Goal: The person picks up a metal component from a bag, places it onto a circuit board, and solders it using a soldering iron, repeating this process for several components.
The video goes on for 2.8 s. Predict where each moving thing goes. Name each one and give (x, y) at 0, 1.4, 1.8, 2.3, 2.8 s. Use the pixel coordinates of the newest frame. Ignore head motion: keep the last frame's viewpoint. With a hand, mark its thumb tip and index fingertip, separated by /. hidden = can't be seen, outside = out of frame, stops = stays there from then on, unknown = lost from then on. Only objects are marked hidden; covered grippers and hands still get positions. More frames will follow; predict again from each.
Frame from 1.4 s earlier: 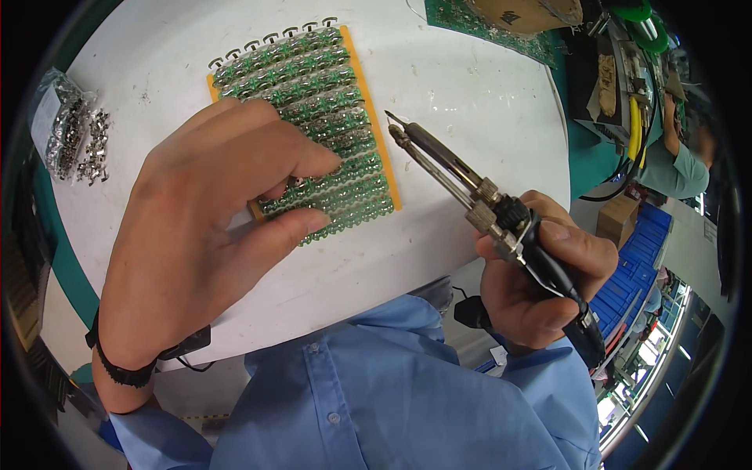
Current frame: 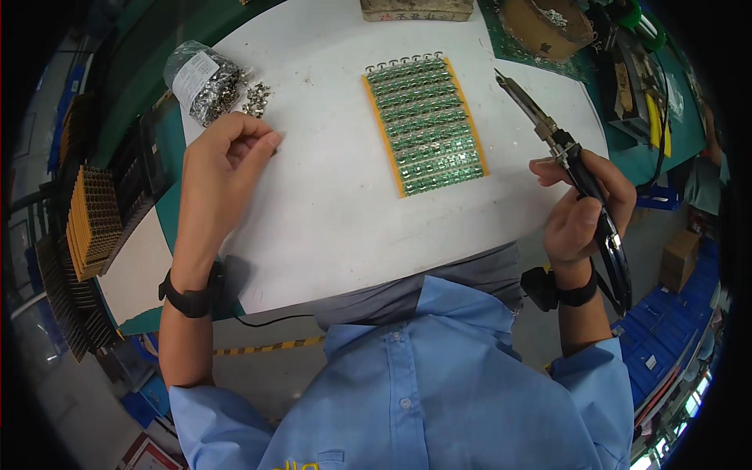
black soldering iron with solder feeder: (570, 161) (520, 215) (512, 220) (599, 164) (570, 204)
left hand: (268, 138)/(260, 136) (435, 198)/(427, 200) (438, 215)/(429, 209) (450, 127)/(442, 128) (433, 137)/(433, 137)
right hand: (585, 208)/(588, 151) (487, 230)/(530, 190) (476, 239)/(522, 201) (561, 233)/(606, 160) (596, 294)/(594, 202)

